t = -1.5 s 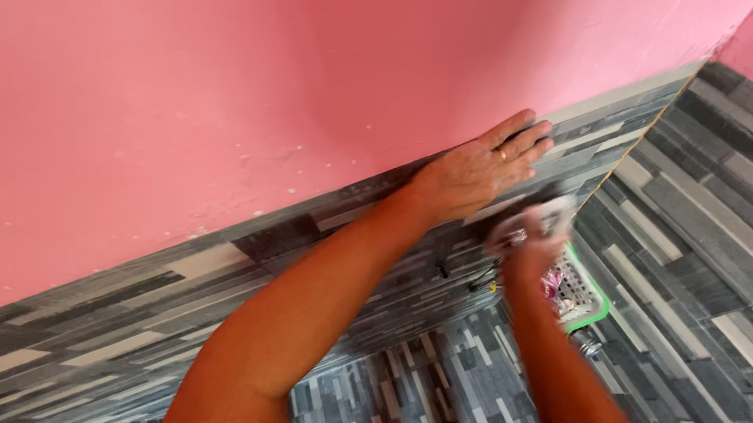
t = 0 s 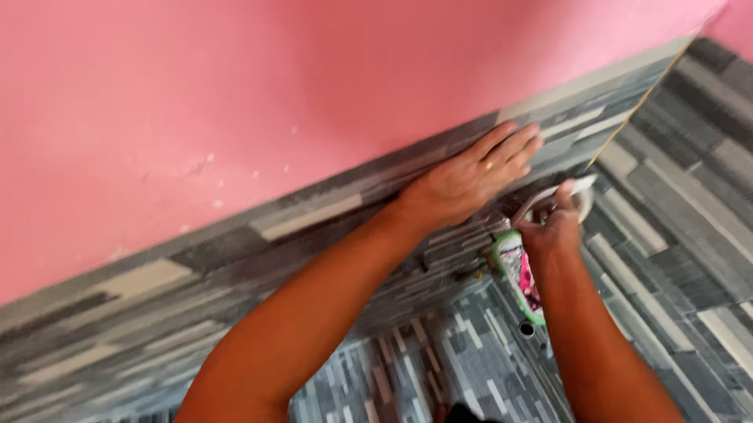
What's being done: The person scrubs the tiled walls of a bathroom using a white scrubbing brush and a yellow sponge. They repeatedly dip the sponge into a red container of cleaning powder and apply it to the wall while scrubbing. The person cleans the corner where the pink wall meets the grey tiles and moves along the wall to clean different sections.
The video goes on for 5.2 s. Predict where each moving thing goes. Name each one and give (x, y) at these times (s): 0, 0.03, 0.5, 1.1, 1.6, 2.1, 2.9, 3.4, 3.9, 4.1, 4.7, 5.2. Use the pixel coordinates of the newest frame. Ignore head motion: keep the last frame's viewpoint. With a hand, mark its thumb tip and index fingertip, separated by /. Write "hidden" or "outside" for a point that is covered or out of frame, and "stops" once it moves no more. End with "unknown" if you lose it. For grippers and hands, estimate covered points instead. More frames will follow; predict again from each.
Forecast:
white scrubbing brush: (553, 202) (544, 205) (487, 224) (334, 286) (246, 397) outside outside outside outside outside outside outside
yellow sponge: hidden hidden hidden (269, 303) (209, 384) outside outside outside outside outside outside outside
left hand: (491, 182)/(530, 155) (490, 179)/(530, 154) (415, 225)/(450, 206) (278, 325)/(273, 296) (202, 391)/(211, 378) outside outside outside outside outside outside outside
right hand: (575, 180)/(565, 181) (569, 183)/(553, 187) (466, 218)/(519, 199) (318, 313)/(337, 262) (246, 378)/(242, 356) outside/(169, 421) outside outside outside outside outside outside

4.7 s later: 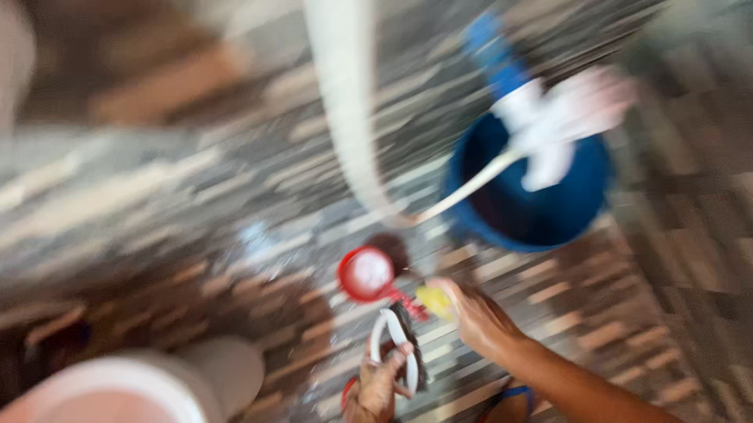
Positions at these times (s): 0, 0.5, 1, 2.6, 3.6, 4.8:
white scrubbing brush: (398, 348) outside outside outside outside outside
yellow sponge: (434, 301) outside hidden hidden hidden outside
left hand: (410, 350)/(393, 323) outside outside outside outside outside
right hand: (454, 310)/(438, 286) outside unknown

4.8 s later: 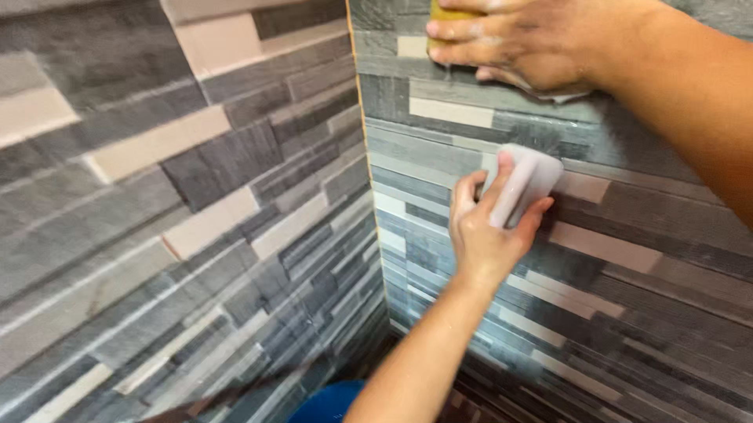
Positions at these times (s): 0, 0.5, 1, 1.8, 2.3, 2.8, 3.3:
white scrubbing brush: (521, 184) (518, 164) (541, 181) (445, 156) (430, 154) (523, 187) (510, 186)
yellow sponge: (452, 21) (454, 33) (457, 42) (435, 56) (445, 57) stops
left hand: (517, 195)/(475, 172) (522, 186)/(486, 154) (544, 200)/(499, 171) (485, 174)/(436, 171) (465, 166)/(423, 170) (519, 195)/(475, 172) (519, 201)/(489, 176)
right hand: (475, 78)/(435, 47) (477, 74)/(434, 53) (468, 58)/(451, 57) (472, 69)/(443, 58) (477, 74)/(444, 62) (472, 72)/(442, 61) (458, 67)/(436, 65)

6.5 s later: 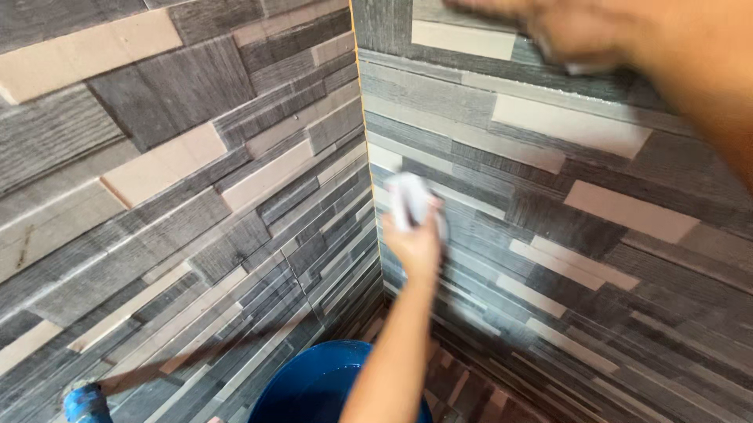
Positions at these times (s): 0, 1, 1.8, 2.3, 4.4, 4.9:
white scrubbing brush: (413, 206) (404, 192) (417, 190) (389, 157) (398, 234) (415, 213)
yellow sponge: hidden (476, 24) (468, 24) (492, 29) hidden hidden
left hand: (433, 201)/(405, 206) (425, 190)/(394, 183) (438, 186)/(401, 176) (409, 143)/(382, 156) (403, 217)/(389, 216) (434, 210)/(409, 204)
right hand: (512, 44)/(448, 29) (518, 63)/(464, 54) (508, 60)/(451, 53) (516, 80)/(452, 67) unknown

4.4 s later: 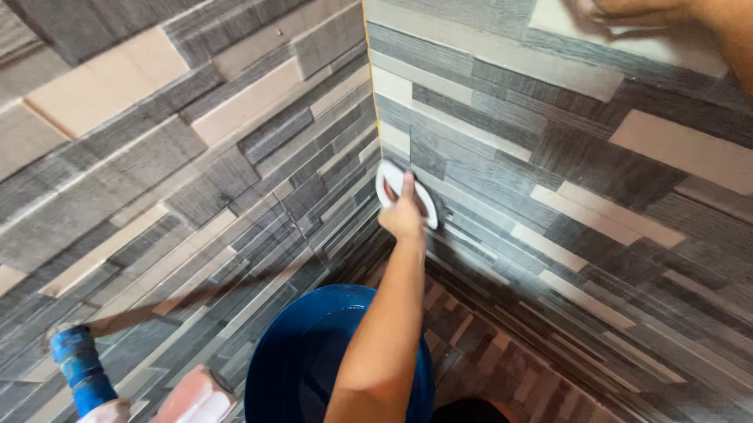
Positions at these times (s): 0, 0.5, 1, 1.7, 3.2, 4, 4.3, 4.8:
white scrubbing brush: (405, 194) (425, 171) (418, 165) (407, 98) (522, 275) (524, 234) (559, 245) (540, 235)
left hand: (411, 176)/(396, 175) (446, 167)/(419, 161) (435, 153)/(396, 147) (434, 105)/(386, 82) (497, 227)/(467, 203) (559, 233)/(505, 229) (592, 255)/(546, 251) (584, 240)/(542, 241)

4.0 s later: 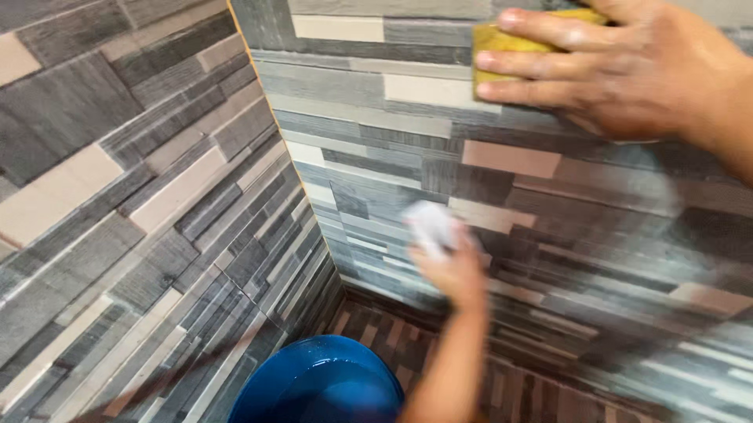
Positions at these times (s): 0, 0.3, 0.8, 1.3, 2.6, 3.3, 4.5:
white scrubbing brush: (437, 231) (463, 234) (449, 230) (416, 229) (569, 199) outside outside
yellow sponge: (524, 53) (537, 53) (538, 61) (541, 56) (653, 89) outside outside
left hand: (460, 225)/(422, 232) (488, 236)/(455, 241) (480, 226)/(452, 234) (429, 216)/(400, 228) (598, 150)/(642, 93) outside outside
right hand: (549, 97)/(485, 80) (568, 98)/(507, 78) (557, 98)/(509, 84) (567, 92)/(525, 83) (538, 218)/(596, 140) outside outside

